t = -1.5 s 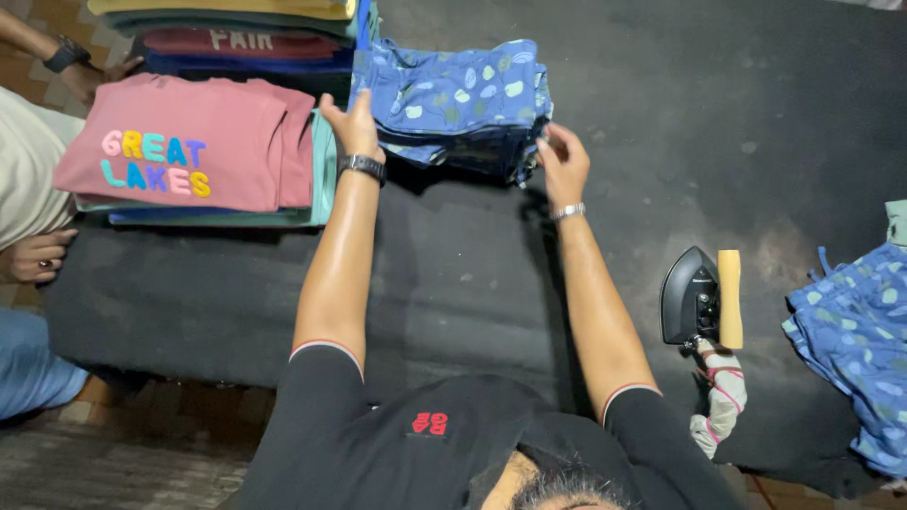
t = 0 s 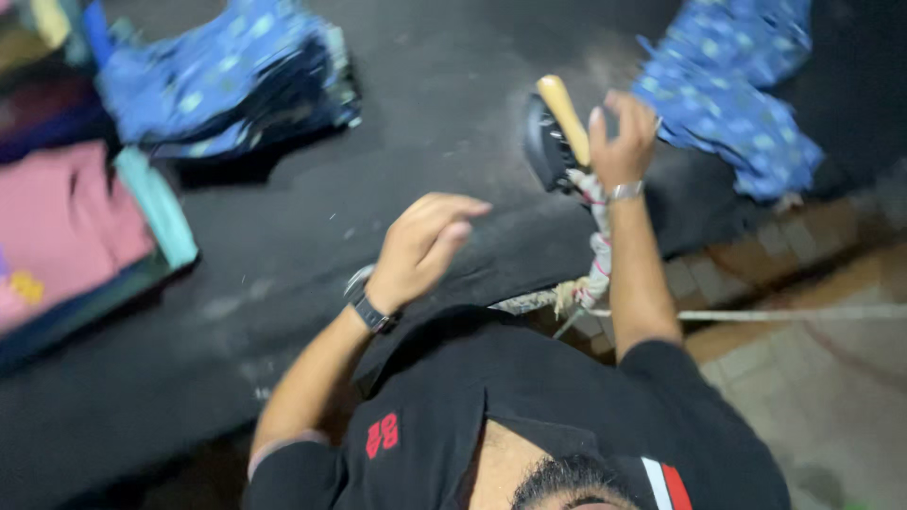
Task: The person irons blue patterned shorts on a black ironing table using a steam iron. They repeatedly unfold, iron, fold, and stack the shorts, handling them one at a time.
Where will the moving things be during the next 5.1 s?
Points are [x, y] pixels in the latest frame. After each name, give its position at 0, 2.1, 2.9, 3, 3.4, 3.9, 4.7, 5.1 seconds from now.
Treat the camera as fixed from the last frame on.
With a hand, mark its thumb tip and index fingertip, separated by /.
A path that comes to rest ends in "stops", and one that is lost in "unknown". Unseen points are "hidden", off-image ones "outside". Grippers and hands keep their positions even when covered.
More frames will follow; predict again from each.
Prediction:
blue patterned drawstring shorts: [716, 102] [311, 231] [408, 246] [414, 244] [422, 226] [416, 181] [397, 166] [418, 152]
blue patterned shorts: hidden [380, 161] [400, 282] stops
left hand: [458, 229]/[474, 217] [250, 296]/[232, 290] [369, 321]/[358, 298] [376, 323]/[362, 298] [373, 320]/[348, 285] [250, 243]/[237, 240] [239, 149]/[208, 133] [276, 212]/[253, 201]
right hand: [603, 115]/[613, 103] [527, 41]/[513, 19] [433, 269]/[404, 255] [425, 276]/[407, 258] [430, 239]/[416, 212] [407, 146]/[408, 133] [356, 171]/[366, 87] [403, 259]/[403, 247]

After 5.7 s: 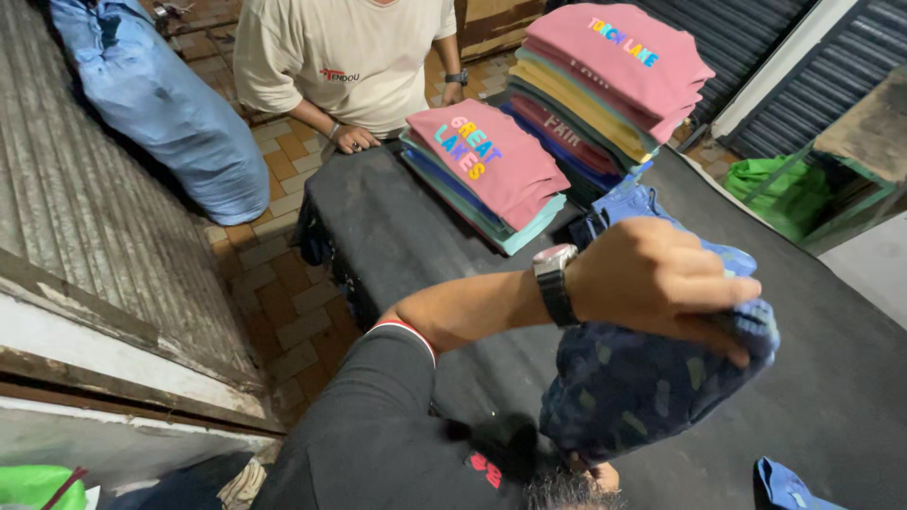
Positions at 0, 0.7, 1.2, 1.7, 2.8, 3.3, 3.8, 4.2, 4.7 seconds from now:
blue patterned drawstring shorts: [645, 380] [593, 375] [599, 373] [580, 383] [594, 388] [606, 379] [609, 376] [611, 377] [614, 368]
left hand: [735, 355]/[745, 290] [548, 378]/[549, 361] [551, 376]/[551, 369] [533, 388]/[530, 379] [543, 389]/[544, 383] [553, 385]/[561, 382] [561, 379]/[559, 373] [568, 396]/[573, 393] [562, 394]/[567, 390]
right hand: [573, 437]/[580, 425] [651, 464]/[693, 483] [669, 477]/[692, 490] [642, 487]/[661, 507] [666, 503]/outside [684, 496]/[686, 508] [718, 466]/[730, 473] [705, 477]/[709, 472] [743, 487]/outside

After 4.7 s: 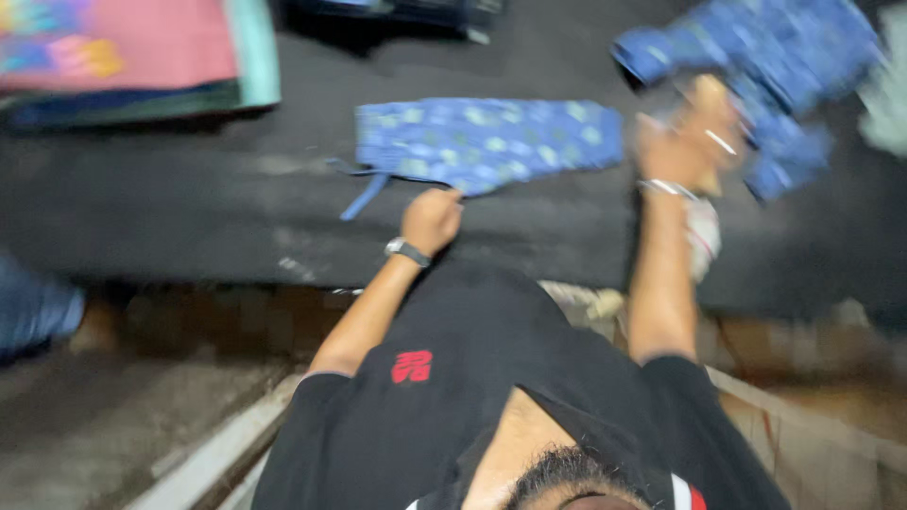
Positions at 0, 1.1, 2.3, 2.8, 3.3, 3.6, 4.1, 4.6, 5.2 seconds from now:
blue patterned drawstring shorts: [479, 142] [454, 146] [464, 148] [476, 149] [473, 157] [469, 99] [491, 141] [493, 143] [483, 142]
black steam iron with wooden handle: [687, 130] [570, 138] [628, 133] [721, 148] stops
left hand: [460, 209]/[461, 202] [366, 166]/[356, 162] [360, 168]/[349, 166] [374, 123]/[366, 103] [375, 141]/[377, 127] [345, 121]/[346, 112] [376, 161]/[366, 154] [380, 157]/[370, 156] [362, 157]/[360, 157]
right hand: [646, 129]/[705, 104] [575, 147]/[593, 133] [614, 159]/[644, 141] [638, 142]/[662, 118] [597, 146]/[603, 126] [635, 143]/[635, 133] [618, 167]/[627, 169] [621, 157]/[628, 162] [613, 158]/[631, 159]

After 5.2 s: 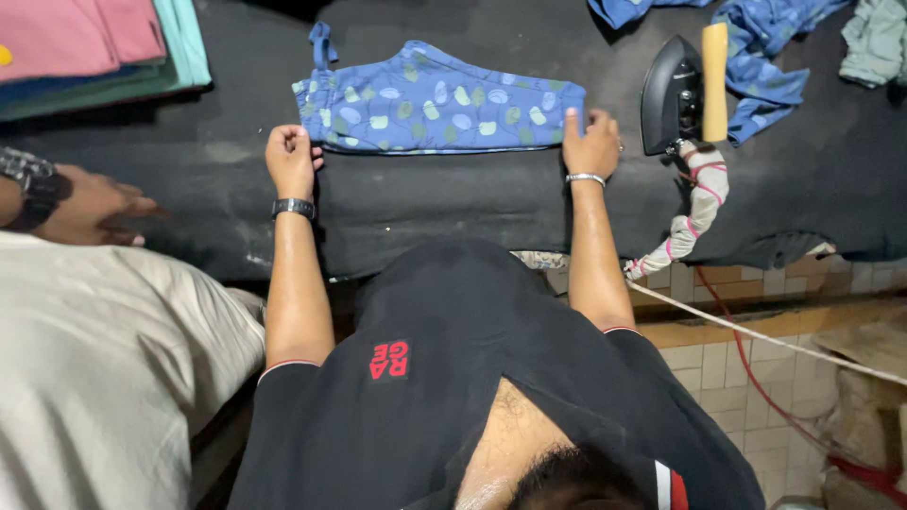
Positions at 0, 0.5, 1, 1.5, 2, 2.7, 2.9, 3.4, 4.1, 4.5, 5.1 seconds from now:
blue patterned drawstring shorts: [437, 108] [434, 108] [442, 104] [429, 108] [421, 104] [437, 92] [421, 88] [435, 98] [415, 93] [388, 91] [375, 96]
black steam iron with wooden handle: [682, 92] [682, 92] [692, 77] [561, 94] [447, 70] [370, 106] [444, 96] [647, 73] [664, 97] stops
left hand: [306, 133]/[304, 133] [305, 138]/[303, 137] [320, 142]/[313, 132] [326, 142]/[316, 130] [317, 130]/[313, 123] [310, 122]/[310, 119] [305, 123]/[305, 118] [300, 129]/[298, 122] [402, 91]/[403, 70] [397, 102]/[359, 61] [410, 141]/[385, 94]
right hand: [573, 118]/[592, 118] [552, 107]/[573, 80] [699, 84]/[745, 69] [582, 97]/[594, 75] [462, 83]/[469, 62] [392, 107]/[389, 90] [456, 110]/[453, 82] [659, 69]/[686, 49] [499, 104]/[525, 77] [431, 146]/[441, 100] [415, 128]/[432, 78]

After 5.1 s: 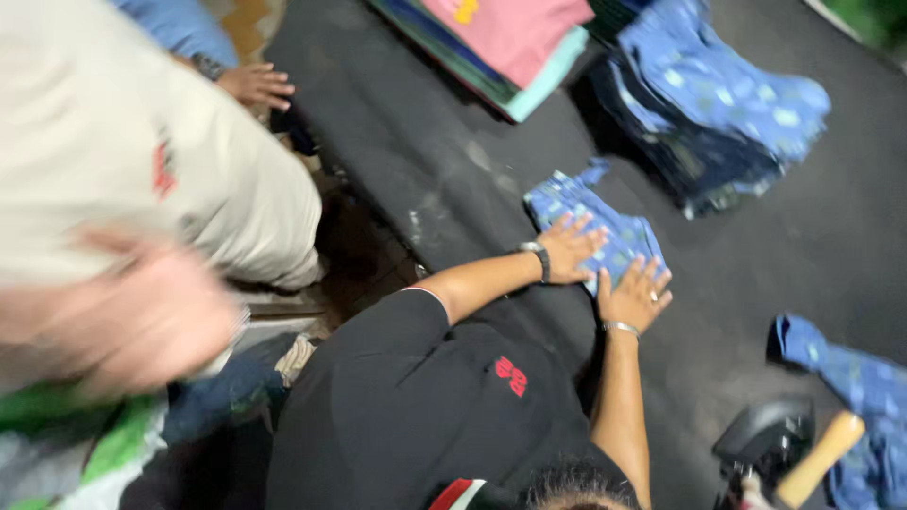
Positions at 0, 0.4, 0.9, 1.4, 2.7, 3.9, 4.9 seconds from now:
blue patterned drawstring shorts: [598, 234] [598, 234] [603, 236] [609, 236] [612, 248] [620, 247] [621, 251]
right hand: [602, 275]/[643, 259] [587, 291]/[621, 278] [611, 298]/[627, 292] [611, 303]/[627, 298] [612, 310]/[633, 304] [619, 310]/[643, 305] [625, 314]/[649, 309]

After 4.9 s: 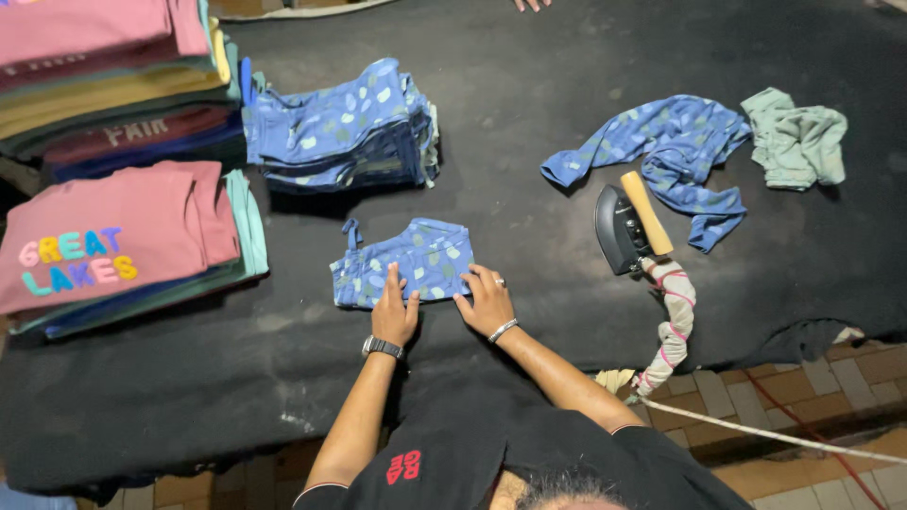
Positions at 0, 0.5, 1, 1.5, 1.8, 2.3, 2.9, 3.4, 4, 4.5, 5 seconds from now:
blue patterned drawstring shorts: [405, 265] [406, 261] [408, 263] [414, 261] [415, 262] [418, 264] [412, 260] [406, 260] [329, 168] [325, 107] [354, 94]
left hand: [416, 288]/[391, 259] [416, 289]/[392, 260] [418, 289]/[393, 261] [421, 288]/[398, 259] [419, 288]/[395, 259] [419, 288]/[394, 260] [372, 279]/[353, 263] [356, 286]/[338, 287] [251, 189]/[233, 189] [252, 139]/[225, 137] [331, 118]/[267, 57]
right hand: [458, 292]/[465, 273] [458, 293]/[465, 274] [459, 293]/[465, 274] [462, 293]/[468, 274] [464, 293]/[470, 273] [464, 297]/[470, 277] [463, 290]/[469, 272] [467, 276]/[473, 252] [421, 187]/[419, 183] [407, 155]/[410, 131] [474, 313]/[472, 298]

